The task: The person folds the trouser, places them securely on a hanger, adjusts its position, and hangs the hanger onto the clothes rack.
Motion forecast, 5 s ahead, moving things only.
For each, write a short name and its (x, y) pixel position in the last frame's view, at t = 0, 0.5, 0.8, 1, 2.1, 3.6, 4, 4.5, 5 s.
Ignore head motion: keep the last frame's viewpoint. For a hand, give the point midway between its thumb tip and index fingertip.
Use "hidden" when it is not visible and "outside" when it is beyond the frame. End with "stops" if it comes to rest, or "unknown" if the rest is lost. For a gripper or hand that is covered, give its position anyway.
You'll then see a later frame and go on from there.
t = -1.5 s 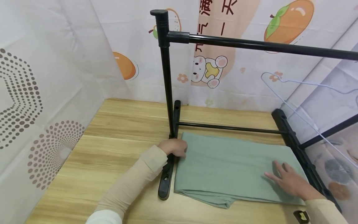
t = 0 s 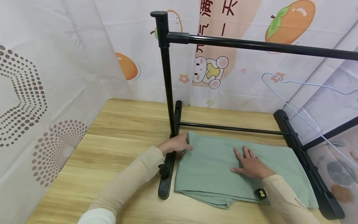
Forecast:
left hand: (191, 144) (191, 149) (192, 158) (191, 156) (185, 152) (180, 155) stops

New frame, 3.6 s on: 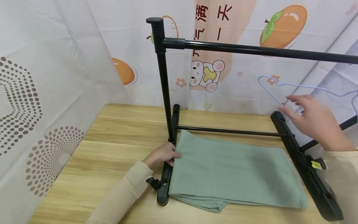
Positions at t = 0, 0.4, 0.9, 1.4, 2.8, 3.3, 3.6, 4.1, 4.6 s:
light blue wire hanger: (321, 111) (321, 111) (320, 112) (320, 112) (316, 108) (314, 113) (313, 116) (310, 122) (299, 128)
right hand: (285, 103) (317, 85) outside outside (343, 85) unknown

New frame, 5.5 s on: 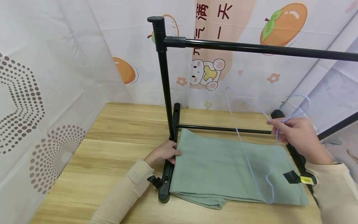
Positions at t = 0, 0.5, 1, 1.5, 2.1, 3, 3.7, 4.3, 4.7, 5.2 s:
green trousers: (235, 170) (236, 170) (236, 169) (236, 170) (236, 171) (240, 171) (246, 171) stops
light blue wire hanger: (262, 138) (241, 146) (225, 153) (215, 156) (207, 158) (204, 162) (204, 162) (204, 163) (204, 162) (201, 162)
left hand: (180, 155) (180, 156) (180, 155) (181, 155) (181, 155) (186, 158) (200, 172) (202, 176) (199, 151) (199, 152)
right hand: (271, 126) (250, 133) (235, 139) (226, 144) (217, 147) (213, 151) (211, 151) (211, 150) (211, 150) (207, 159)

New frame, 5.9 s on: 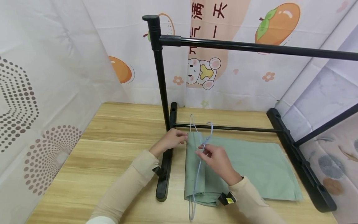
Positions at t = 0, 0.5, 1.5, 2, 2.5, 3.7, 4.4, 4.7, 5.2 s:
green trousers: (243, 168) (243, 168) (243, 168) (243, 168) (242, 168) (241, 168) (230, 162) (222, 159) (215, 155)
light blue wire hanger: (196, 161) (191, 160) (180, 160) (178, 161) (178, 160) (181, 162) (182, 162) stops
left hand: (187, 137) (184, 136) (180, 137) (178, 139) (178, 139) (179, 142) (181, 142) stops
right hand: (196, 154) (188, 159) (179, 175) (201, 150) (201, 152) (195, 157) (192, 149) (195, 142) (209, 136)

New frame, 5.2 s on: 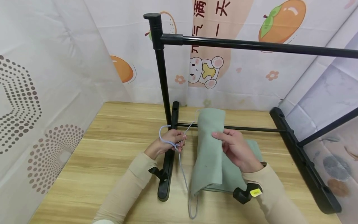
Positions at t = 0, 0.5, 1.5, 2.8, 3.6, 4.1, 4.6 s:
green trousers: (218, 156) (228, 156) (233, 163) (231, 166) (236, 167) stops
light blue wire hanger: (185, 160) (186, 160) (189, 159) (189, 161) (193, 162) stops
right hand: (211, 136) (240, 140) (256, 160) (245, 143) (255, 152) (256, 164) (259, 166)

